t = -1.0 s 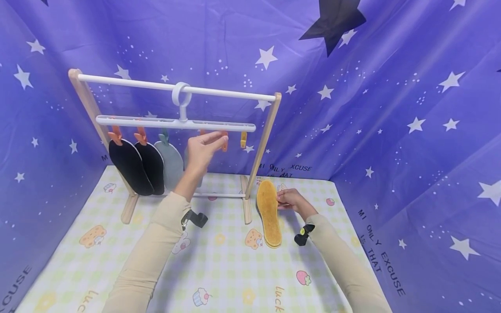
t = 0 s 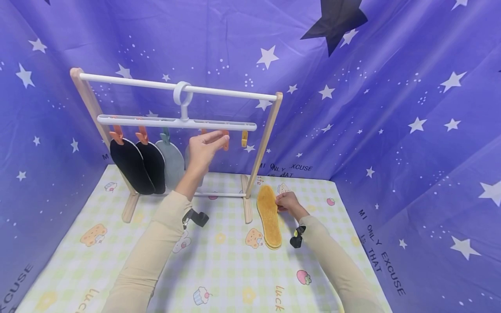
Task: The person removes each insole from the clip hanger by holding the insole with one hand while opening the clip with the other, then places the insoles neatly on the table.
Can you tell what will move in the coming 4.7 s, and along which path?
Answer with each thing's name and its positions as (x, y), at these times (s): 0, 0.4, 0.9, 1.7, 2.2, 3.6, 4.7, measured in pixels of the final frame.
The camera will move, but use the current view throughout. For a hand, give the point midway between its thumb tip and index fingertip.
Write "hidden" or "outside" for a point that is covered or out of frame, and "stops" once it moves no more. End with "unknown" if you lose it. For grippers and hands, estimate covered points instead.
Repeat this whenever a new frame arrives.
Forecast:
yellow insole: (268, 216) (269, 216) (269, 217) (269, 216) (269, 217) (261, 235) (261, 235)
left hand: (232, 134) (232, 134) (232, 135) (233, 134) (234, 135) (213, 131) (215, 133)
right hand: (282, 203) (281, 204) (282, 205) (282, 207) (283, 207) (268, 174) (231, 157)

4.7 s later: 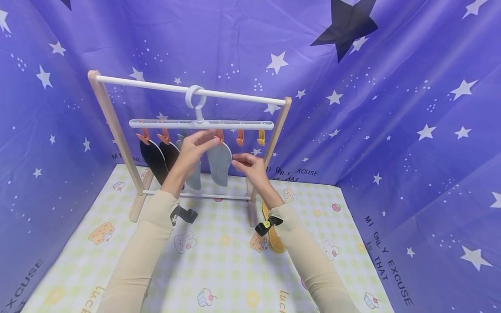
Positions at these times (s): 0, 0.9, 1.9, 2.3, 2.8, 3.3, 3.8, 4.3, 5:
gray-blue insole: (219, 164) (219, 167) (216, 170) (216, 172) (217, 172) (219, 173) stops

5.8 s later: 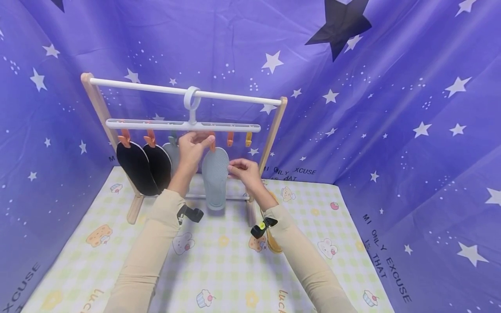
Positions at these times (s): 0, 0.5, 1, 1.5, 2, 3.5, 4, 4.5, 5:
gray-blue insole: (215, 177) (222, 179) (230, 182) (237, 185) (247, 185) (275, 197) (275, 206) (274, 211) (272, 214)
right hand: (235, 166) (241, 168) (249, 171) (257, 173) (267, 173) (292, 182) (292, 190) (290, 194) (287, 196)

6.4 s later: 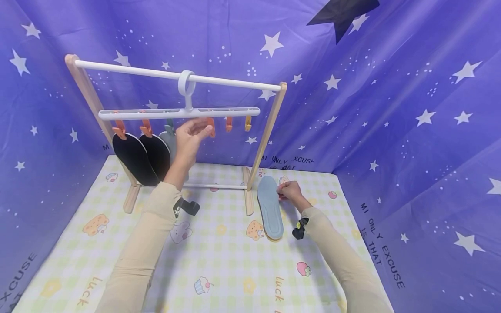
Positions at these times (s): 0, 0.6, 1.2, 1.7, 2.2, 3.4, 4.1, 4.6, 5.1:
gray-blue insole: (270, 207) (270, 208) (271, 208) (271, 209) (271, 209) (271, 210) (270, 210) (269, 195) (269, 195)
left hand: (216, 123) (216, 123) (219, 124) (219, 124) (220, 124) (223, 124) (223, 124) (221, 126) (188, 126)
right hand: (284, 191) (284, 193) (285, 195) (286, 196) (285, 196) (286, 197) (286, 196) (286, 190) (277, 174)

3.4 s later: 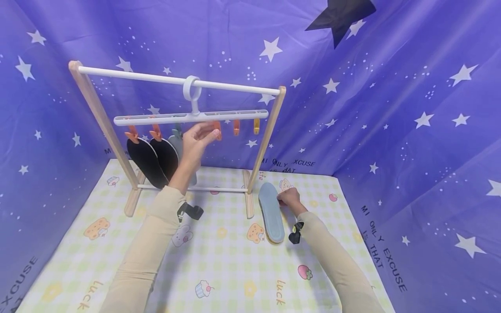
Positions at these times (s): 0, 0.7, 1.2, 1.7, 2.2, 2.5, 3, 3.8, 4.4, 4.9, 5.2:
gray-blue insole: (271, 212) (270, 212) (270, 197) stops
gray-blue insole: (178, 150) (178, 150) (178, 150) (178, 150) (178, 150) (178, 150) (178, 150) (173, 164) (176, 167) (179, 169) (179, 170)
left hand: (223, 127) (224, 127) (221, 129) (189, 130) (178, 130) (181, 128) stops
right hand: (286, 199) (287, 198) (287, 193) (277, 176) (251, 162) (232, 157) (215, 150) (202, 151) stops

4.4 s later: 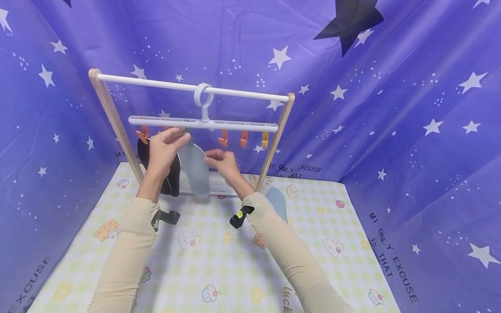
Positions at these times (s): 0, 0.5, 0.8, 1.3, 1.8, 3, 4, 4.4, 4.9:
gray-blue insole: (195, 170) (198, 171) (198, 172) (203, 173) (203, 174) (205, 176) (206, 176) (206, 176) (211, 179)
right hand: (210, 156) (211, 158) (212, 158) (213, 158) (214, 158) (214, 159) (214, 160) (215, 160) (219, 161)

